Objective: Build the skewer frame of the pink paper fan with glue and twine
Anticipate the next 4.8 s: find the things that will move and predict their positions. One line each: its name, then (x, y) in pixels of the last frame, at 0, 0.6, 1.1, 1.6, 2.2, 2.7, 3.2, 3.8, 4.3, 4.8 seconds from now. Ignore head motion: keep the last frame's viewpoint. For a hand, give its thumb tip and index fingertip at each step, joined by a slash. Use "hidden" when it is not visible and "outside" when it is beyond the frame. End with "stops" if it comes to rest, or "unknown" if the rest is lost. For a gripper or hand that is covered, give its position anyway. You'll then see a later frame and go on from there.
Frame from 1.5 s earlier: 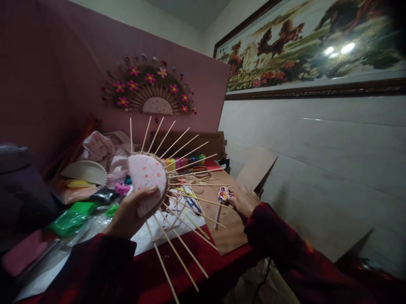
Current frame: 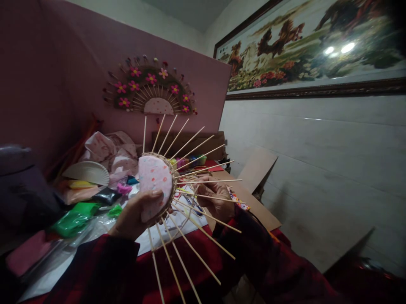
pink paper fan with skewers: (156, 183) (155, 184) (155, 184) (156, 184) (155, 184) (157, 184) (157, 184) (154, 184) (142, 177) (150, 180)
jute twine: (194, 191) (196, 191) (196, 191) (194, 190) (193, 191) (192, 191) (193, 191) (191, 190) (188, 198) hidden
left hand: (163, 193)/(168, 199) (163, 193)/(166, 200) (161, 193)/(164, 201) (162, 192)/(165, 202) (161, 192)/(165, 200) (163, 193)/(166, 201) (163, 192)/(165, 202) (161, 192)/(164, 198) (150, 179)/(156, 174) unknown
right hand: (200, 186)/(199, 185) (202, 185)/(202, 190) (201, 185)/(202, 192) (198, 186)/(199, 192) (196, 190)/(198, 194) (202, 186)/(198, 194) (200, 190)/(200, 192) (197, 192)/(197, 193) (192, 197)/(194, 199) (174, 192)/(172, 189)

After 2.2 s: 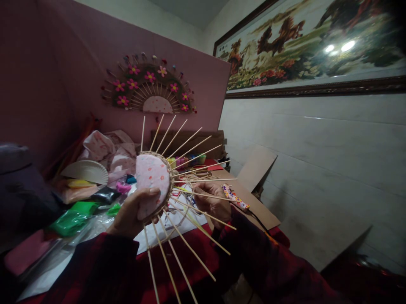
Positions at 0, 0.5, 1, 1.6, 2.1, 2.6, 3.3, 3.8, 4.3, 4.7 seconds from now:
pink paper fan with skewers: (154, 182) (155, 183) (155, 182) (153, 183) (141, 176) (149, 179) (163, 177) stops
jute twine: (192, 190) (191, 189) (192, 190) (190, 189) (187, 197) hidden hidden hidden hidden hidden
pink clay packet: (27, 253) (27, 253) (27, 253) (27, 253) (27, 253) (27, 253) (27, 253) (27, 253) (29, 255) (82, 219)
green clay packet: (70, 221) (70, 221) (70, 221) (70, 221) (70, 221) (70, 221) (70, 221) (70, 221) (70, 221) (110, 211)
small bright green clay packet: (114, 210) (114, 210) (114, 210) (114, 210) (114, 210) (114, 210) (114, 210) (114, 210) (114, 210) (124, 215)
left hand: (160, 190)/(164, 199) (162, 192)/(164, 200) (162, 191)/(164, 200) (160, 190)/(163, 197) (149, 178)/(155, 173) unknown
right hand: (195, 188)/(197, 193) (200, 185)/(197, 193) (199, 188)/(199, 191) (196, 191)/(196, 191) (191, 196)/(193, 197) (173, 191)/(171, 188) (178, 178)/(180, 182) stops

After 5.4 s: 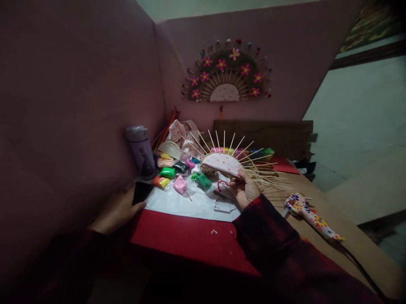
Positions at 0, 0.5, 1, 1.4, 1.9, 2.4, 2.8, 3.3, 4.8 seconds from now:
black smartphone: (139, 192) (141, 191) (131, 204) (128, 200) stops

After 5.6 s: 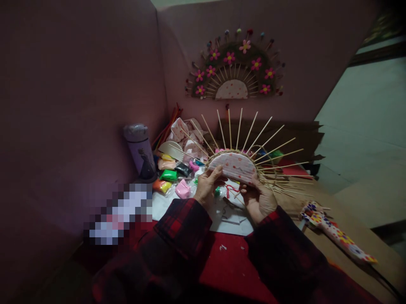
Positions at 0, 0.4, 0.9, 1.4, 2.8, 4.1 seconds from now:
pink paper fan with skewers: (232, 165) (231, 165) (223, 159) (226, 161) (215, 158) (209, 153)
jute twine: hidden hidden hidden hidden (254, 174) (275, 165)
left hand: (222, 167)/(223, 170) (226, 168)/(224, 170) (219, 163)/(217, 162) (220, 164)/(221, 160) (218, 169)/(223, 168) (210, 164)/(214, 159)
right hand: (250, 174)/(251, 175) (248, 173)/(249, 175) (250, 189)/(252, 178) (249, 182)/(248, 179) (263, 170)/(262, 174) (294, 169)/(295, 166)

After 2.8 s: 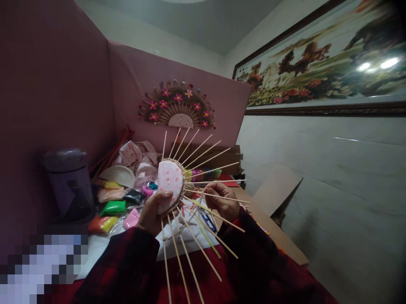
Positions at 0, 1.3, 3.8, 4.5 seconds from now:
pink paper fan with skewers: (170, 183) (165, 180) (150, 177) (150, 178)
jute twine: (200, 193) (215, 183) hidden (195, 147)
left hand: (173, 194)/(178, 192) (166, 190)/(169, 184) (152, 184)/(156, 178) (154, 185)/(156, 180)
right hand: (206, 189)/(206, 192) (225, 185)/(227, 182) unknown

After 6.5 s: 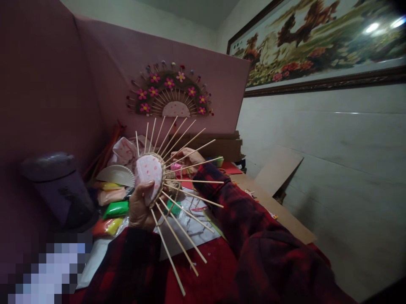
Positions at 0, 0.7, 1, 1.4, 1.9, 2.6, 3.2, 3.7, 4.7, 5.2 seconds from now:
pink paper fan with skewers: (149, 177) (150, 177) (149, 176) (149, 178) (155, 178) (166, 178) (168, 177) (167, 177) (181, 182) (183, 182)
jute twine: (171, 159) (172, 167) (172, 170) (181, 150) (207, 174) (204, 191) (207, 193) hidden hidden hidden
left hand: (155, 184)/(156, 178) (155, 184)/(156, 180) (154, 184)/(155, 180) (155, 184)/(157, 179) (161, 185)/(163, 179) (171, 189)/(173, 187) (172, 190)/(173, 188) (172, 190)/(174, 186) (187, 196)/(187, 197) (187, 196)/(187, 199)

